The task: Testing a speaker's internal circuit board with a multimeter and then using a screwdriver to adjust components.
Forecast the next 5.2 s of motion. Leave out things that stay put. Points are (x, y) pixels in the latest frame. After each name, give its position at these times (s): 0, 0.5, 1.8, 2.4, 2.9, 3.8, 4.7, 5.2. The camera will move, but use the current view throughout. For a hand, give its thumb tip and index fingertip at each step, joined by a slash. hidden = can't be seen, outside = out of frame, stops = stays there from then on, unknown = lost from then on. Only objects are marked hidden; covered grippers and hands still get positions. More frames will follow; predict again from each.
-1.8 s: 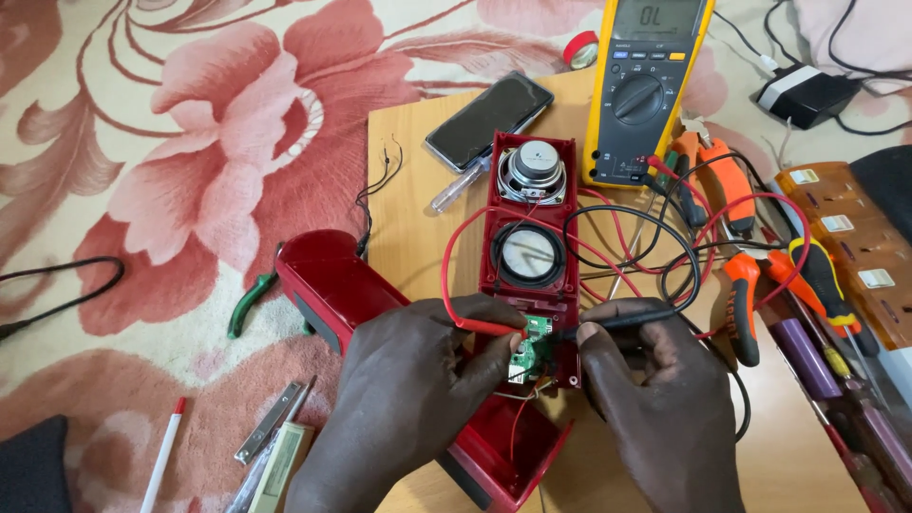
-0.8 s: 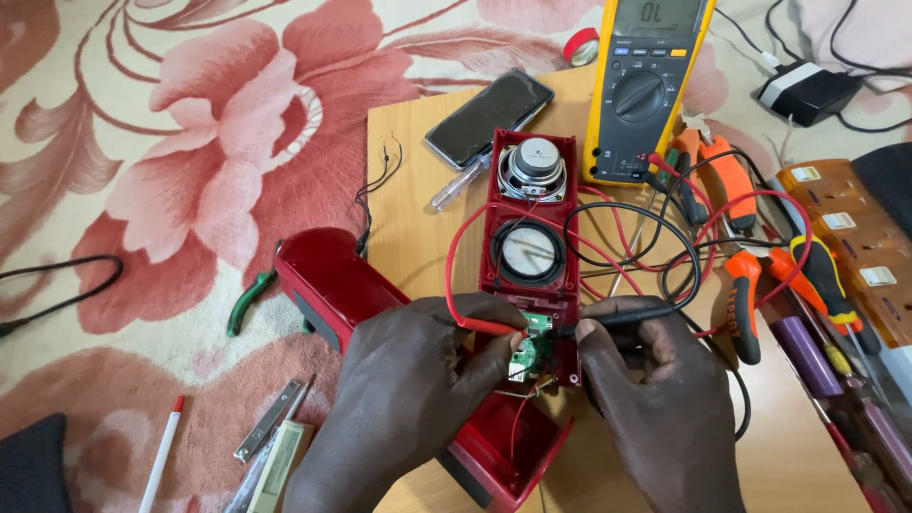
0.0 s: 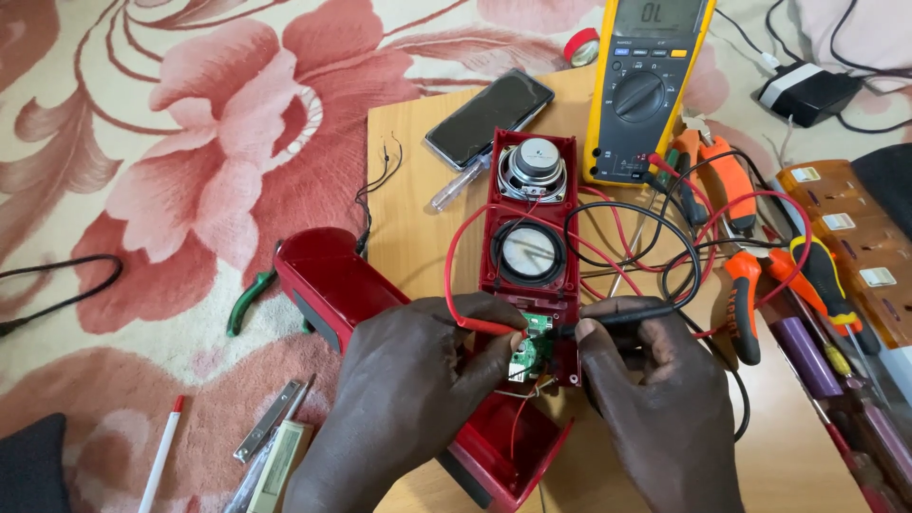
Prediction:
red multimeter probe: (489, 328) (488, 325) (492, 328) (492, 330) (496, 333) (493, 330) (474, 312) (460, 314)
left hand: (507, 340)/(520, 332) (505, 337)/(520, 321) (511, 339)/(521, 329) (518, 337)/(524, 327) (522, 336)/(526, 329) (519, 337)/(526, 331) (492, 327)/(507, 315) (478, 333)/(468, 357)

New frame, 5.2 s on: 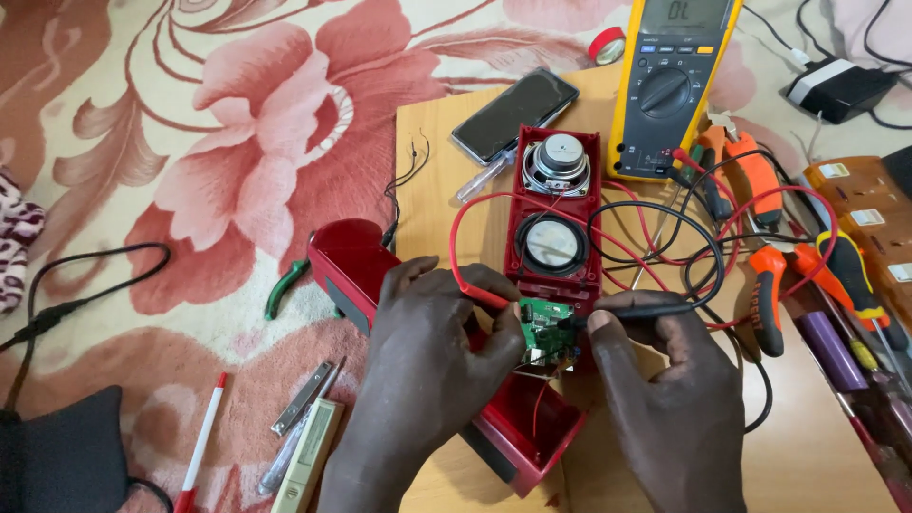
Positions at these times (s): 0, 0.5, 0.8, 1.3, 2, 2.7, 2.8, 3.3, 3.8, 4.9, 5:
black multimeter probe: (627, 313) (597, 321) (601, 321) (605, 319) (624, 307) (625, 283) (630, 262) (600, 237) (594, 232) (590, 223) (589, 223)
left hand: (504, 316)/(494, 338) (504, 305)/(505, 300) (506, 312)/(508, 316) (500, 327)/(511, 325) (496, 335)/(510, 336) (498, 335)/(509, 341) (499, 334)/(510, 339) (503, 334)/(510, 335) (498, 336)/(509, 340) (501, 335)/(504, 334) (500, 333)/(502, 337)
right hand: (603, 320)/(601, 310) (572, 329)/(567, 312) (579, 331)/(571, 318) (580, 329)/(575, 318) (596, 314)/(597, 301) (657, 293)/(654, 279) (661, 281)/(667, 264) (617, 287)/(611, 232) (614, 274)/(608, 227) (605, 254)/(598, 217) (603, 255)/(597, 217)

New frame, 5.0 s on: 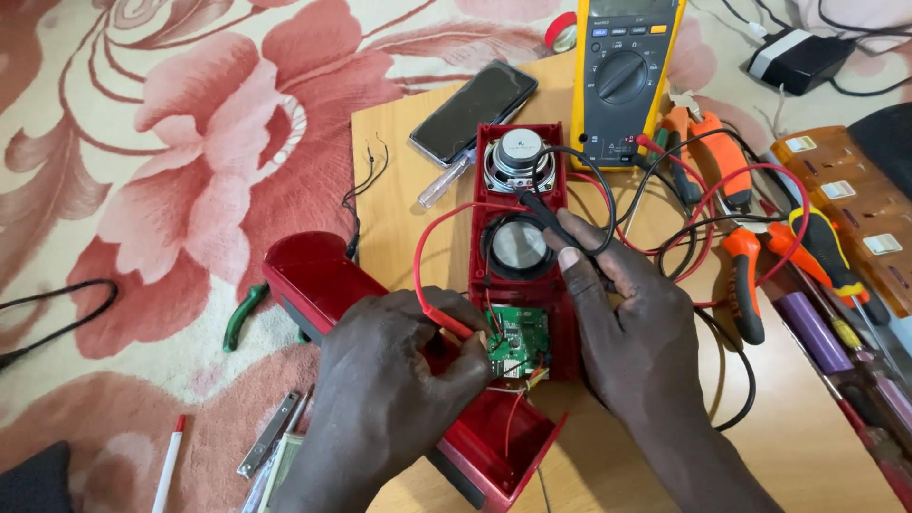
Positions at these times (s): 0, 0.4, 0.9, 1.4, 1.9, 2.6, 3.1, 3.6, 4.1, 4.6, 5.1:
black multimeter probe: (550, 222) (552, 223) (551, 224) (552, 224) (573, 217) stops
left hand: (466, 349)/(469, 352) (463, 349)/(468, 355) (463, 344)/(471, 348) (464, 343)/(476, 342) stops
right hand: (566, 256)/(558, 214) (568, 256)/(558, 218) (568, 255)/(559, 216) (569, 255)/(558, 218) (589, 254)/(587, 209) stops

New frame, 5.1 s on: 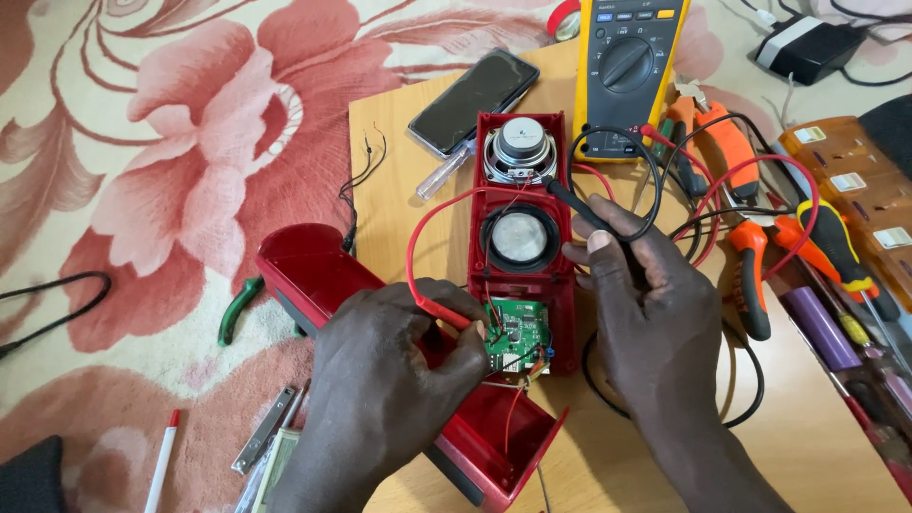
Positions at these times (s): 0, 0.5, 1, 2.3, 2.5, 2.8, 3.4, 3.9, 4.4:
black multimeter probe: (580, 208) (585, 211) (588, 327) hidden hidden hidden hidden hidden hidden
left hand: (464, 337)/(476, 336) (464, 339)/(466, 353) (465, 342)/(469, 342) stops
right hand: (598, 244)/(595, 201) (598, 245)/(603, 207) (618, 330)/(602, 314) unknown

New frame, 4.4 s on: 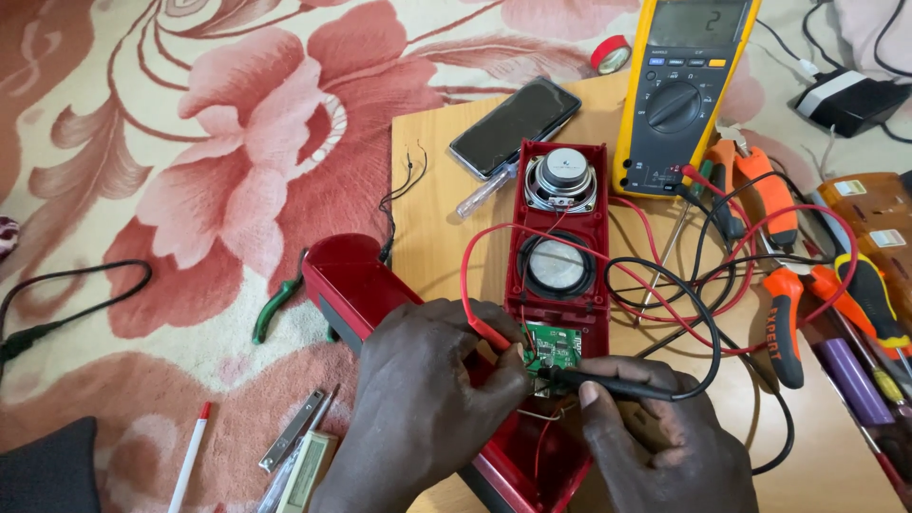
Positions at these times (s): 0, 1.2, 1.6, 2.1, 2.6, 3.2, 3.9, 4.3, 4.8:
left hand: (504, 361)/(513, 358) (502, 362)/(506, 369) (501, 362)/(504, 367) (503, 358)/(512, 355) (501, 349)/(507, 357) (504, 350)/(507, 360) (510, 332)/(520, 335) (512, 347)/(524, 339) (515, 351)/(529, 346)

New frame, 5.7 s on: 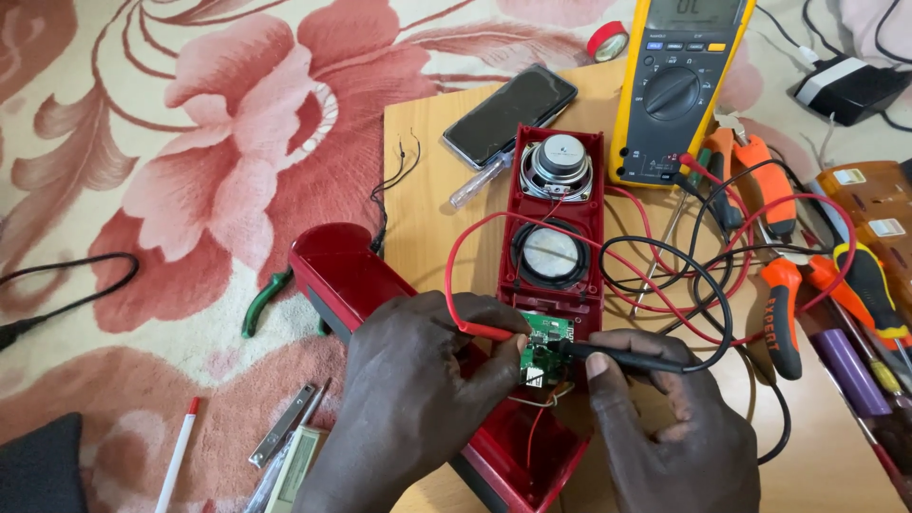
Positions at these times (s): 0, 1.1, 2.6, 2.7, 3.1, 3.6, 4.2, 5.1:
right hand: (583, 353)/(581, 331) (591, 347)/(588, 325) (596, 341)/(593, 323) (598, 345)/(594, 326) (602, 344)/(598, 326) (603, 342)/(599, 323) (608, 340)/(604, 325) (610, 339)/(608, 324)

